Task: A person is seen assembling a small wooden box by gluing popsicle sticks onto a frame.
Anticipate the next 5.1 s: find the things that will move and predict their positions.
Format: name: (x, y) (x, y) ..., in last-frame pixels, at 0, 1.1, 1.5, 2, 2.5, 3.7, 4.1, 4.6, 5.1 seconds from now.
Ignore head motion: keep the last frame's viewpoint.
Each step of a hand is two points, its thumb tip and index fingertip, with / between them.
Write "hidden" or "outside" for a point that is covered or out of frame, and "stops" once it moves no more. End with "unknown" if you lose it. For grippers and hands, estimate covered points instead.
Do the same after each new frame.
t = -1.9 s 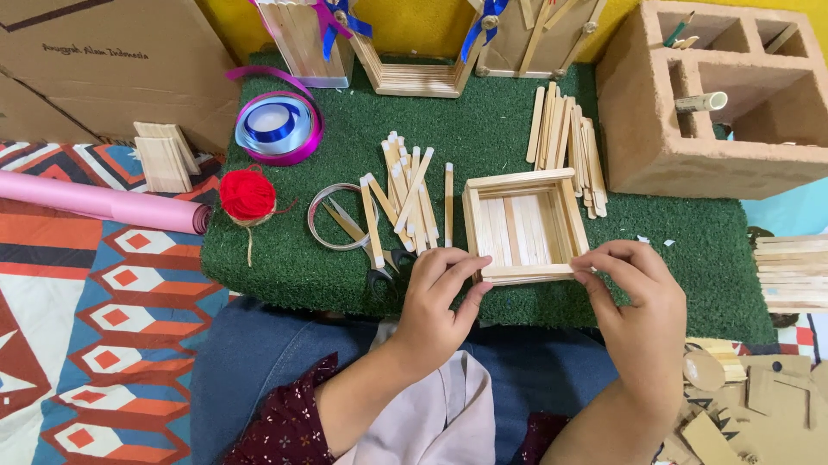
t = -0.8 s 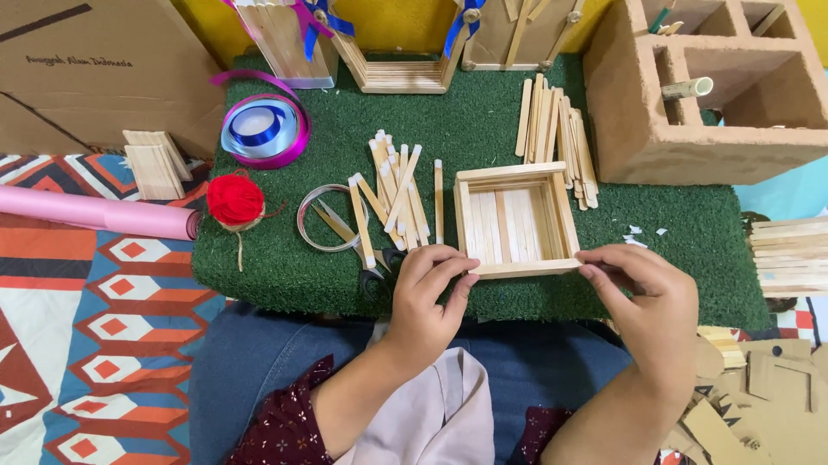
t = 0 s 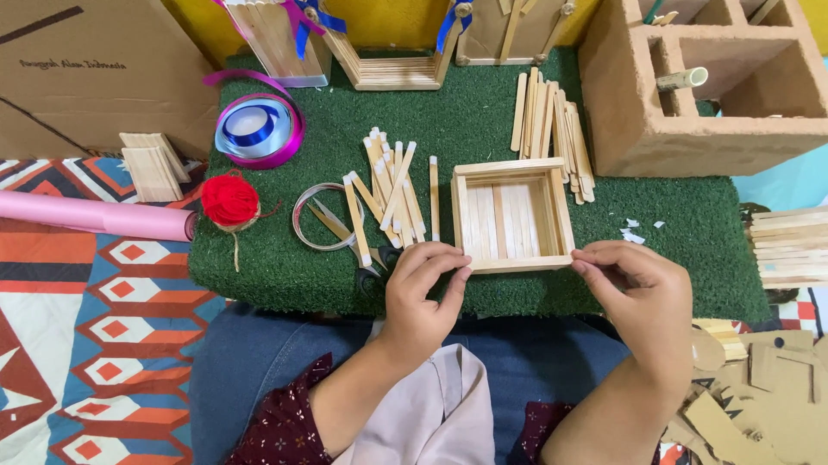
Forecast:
popsicle stick with taped ends: (399, 185) (399, 185) (399, 185) (398, 182) (473, 273) (462, 328) (460, 328) (458, 332) (455, 333)
left hand: (465, 274)/(468, 263) (452, 274)/(471, 245) (453, 278)/(473, 253) (395, 218)/(383, 216) (421, 301)/(429, 287) (454, 316)/(460, 304) (456, 317)/(459, 307) (455, 317)/(458, 310) (451, 320)/(454, 313)
right hand: (581, 268)/(580, 257) (590, 244)/(584, 240) (570, 251)/(580, 243) (623, 235)/(630, 235) (526, 290)/(552, 269) (459, 323)/(463, 308) stops

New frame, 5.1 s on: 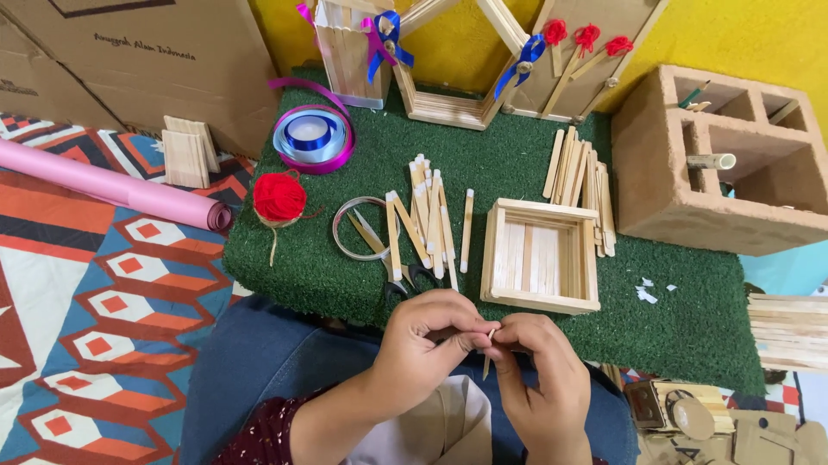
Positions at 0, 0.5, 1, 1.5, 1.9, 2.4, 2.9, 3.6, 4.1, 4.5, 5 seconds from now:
popsicle stick with taped ends: (489, 354) (490, 356) (489, 359) (487, 362) (488, 365) (488, 366) (492, 369) (499, 375) (514, 378) (492, 318) (486, 307)
left hand: (486, 341)/(491, 335) (490, 342)/(493, 336) (489, 339)/(492, 338) (490, 341)/(493, 337) (488, 343)/(491, 339) (489, 347)/(490, 340) (490, 345)/(492, 339) (497, 358)/(495, 353) (497, 352)/(498, 344) (450, 291)/(458, 282) (440, 284)/(451, 275)
right hand: (487, 347)/(498, 337) (488, 351)/(498, 336) (488, 350)/(497, 335) (488, 352)/(498, 333) (488, 352)/(504, 339) (488, 360)/(495, 343) (489, 356)/(510, 341) (506, 345)/(512, 342) (516, 364)/(520, 350) (665, 307)/(667, 303) (674, 313)/(681, 303)

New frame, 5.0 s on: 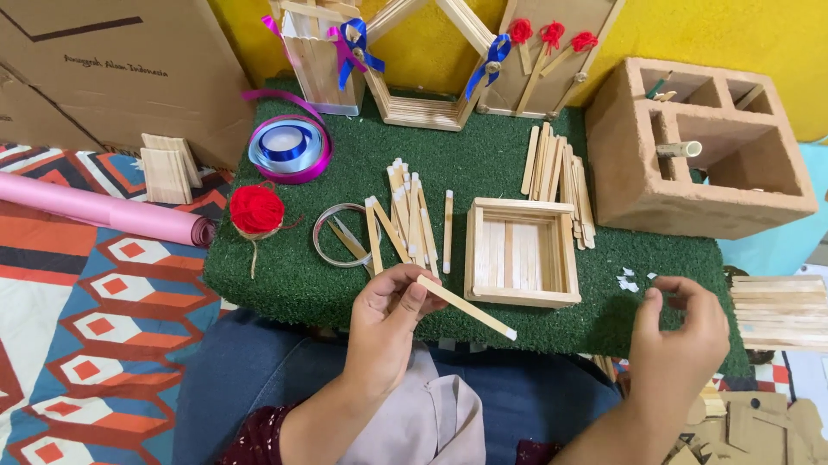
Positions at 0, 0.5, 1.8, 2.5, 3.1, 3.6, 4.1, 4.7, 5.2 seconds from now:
popsicle stick with taped ends: (466, 307) (445, 296) (453, 265) stops
left hand: (419, 287)/(431, 277) (447, 323)/(448, 277) (450, 315)/(446, 317) stops
right hand: (653, 301)/(659, 290) (492, 333)/(499, 317) (458, 340)/(458, 318) (460, 335)/(458, 316) (460, 333)/(460, 313) (464, 337)/(458, 316) stops

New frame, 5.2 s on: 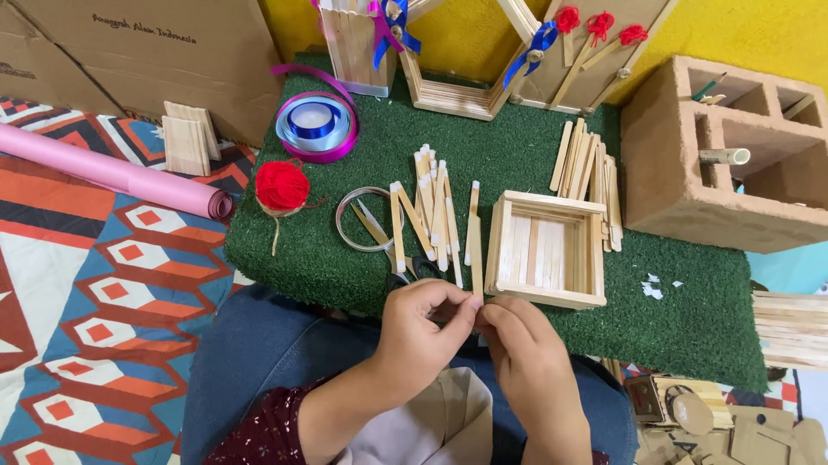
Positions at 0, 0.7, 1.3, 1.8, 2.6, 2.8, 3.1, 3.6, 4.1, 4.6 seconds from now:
popsicle stick with taped ends: (476, 258) (471, 263) (464, 265) (469, 270) (456, 251) (501, 272) (538, 304) (548, 299) (554, 291) (549, 296)
left hand: (476, 307)/(473, 311) (475, 308)/(468, 314) (475, 309)/(470, 309) (480, 313)/(473, 318) (466, 291)/(464, 282) (475, 297)/(483, 282) (480, 299)/(490, 286) (505, 301)/(518, 284) (513, 297)/(522, 276) (501, 297)/(510, 282)
right hand: (484, 332)/(479, 309) (486, 330)/(487, 309) (493, 329)/(493, 312) (480, 321)/(492, 310) (672, 305)/(675, 298) (660, 302)/(668, 304) (678, 307)/(681, 290) (601, 339)/(611, 305) (604, 319)/(611, 305) (604, 312)/(610, 299)

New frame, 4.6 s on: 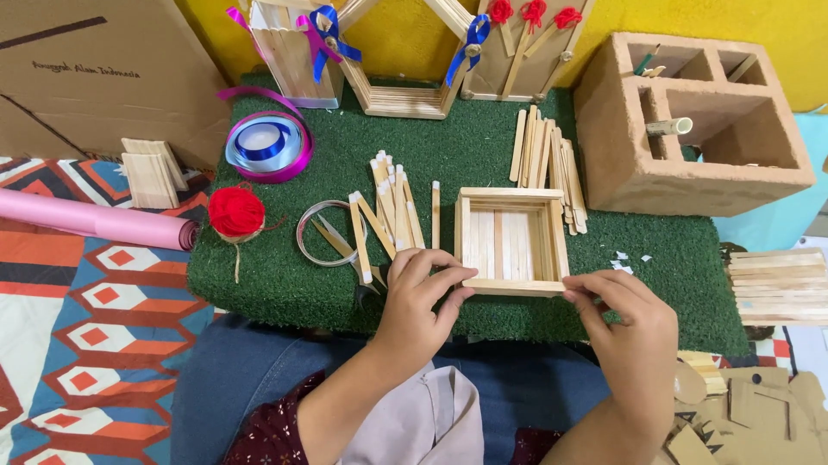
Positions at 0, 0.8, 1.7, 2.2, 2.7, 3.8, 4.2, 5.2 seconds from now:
popsicle stick with taped ends: (514, 285) (512, 283) (512, 283) (511, 282) (511, 261) hidden hidden hidden
popsicle stick with taped ends: (360, 238) (360, 238) (360, 238) (360, 238) (360, 238) (351, 232) (347, 228) (447, 324)
left hand: (467, 291)/(474, 276) (464, 289)/(469, 278) (463, 286)/(468, 276) (462, 289)/(470, 273) (460, 287)/(458, 248) (366, 246)/(345, 242) (351, 241)/(343, 241) (457, 333)/(464, 311)
right hand: (569, 294)/(573, 281) (569, 294)/(566, 278) (568, 294)/(566, 285) (567, 293)/(565, 286) (559, 283)/(570, 261) (600, 264)/(603, 267) (597, 264)/(600, 270) (466, 319)/(473, 307)

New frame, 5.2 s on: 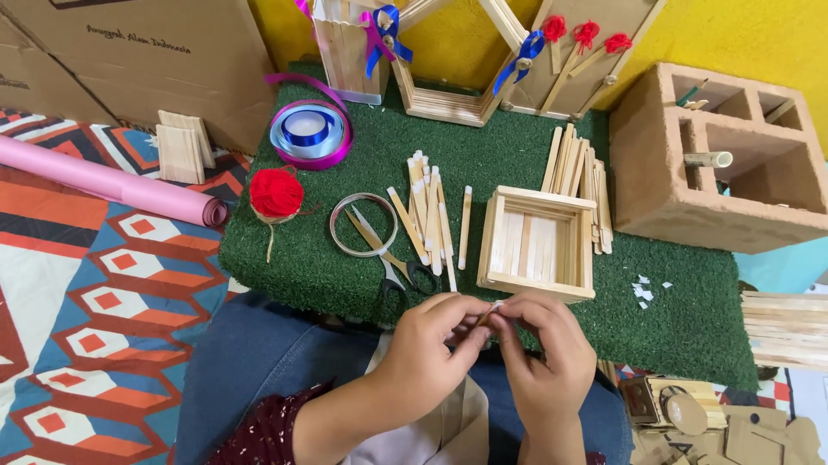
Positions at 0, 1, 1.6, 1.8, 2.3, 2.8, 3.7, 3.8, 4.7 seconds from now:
popsicle stick with taped ends: (476, 324) (487, 318) stops

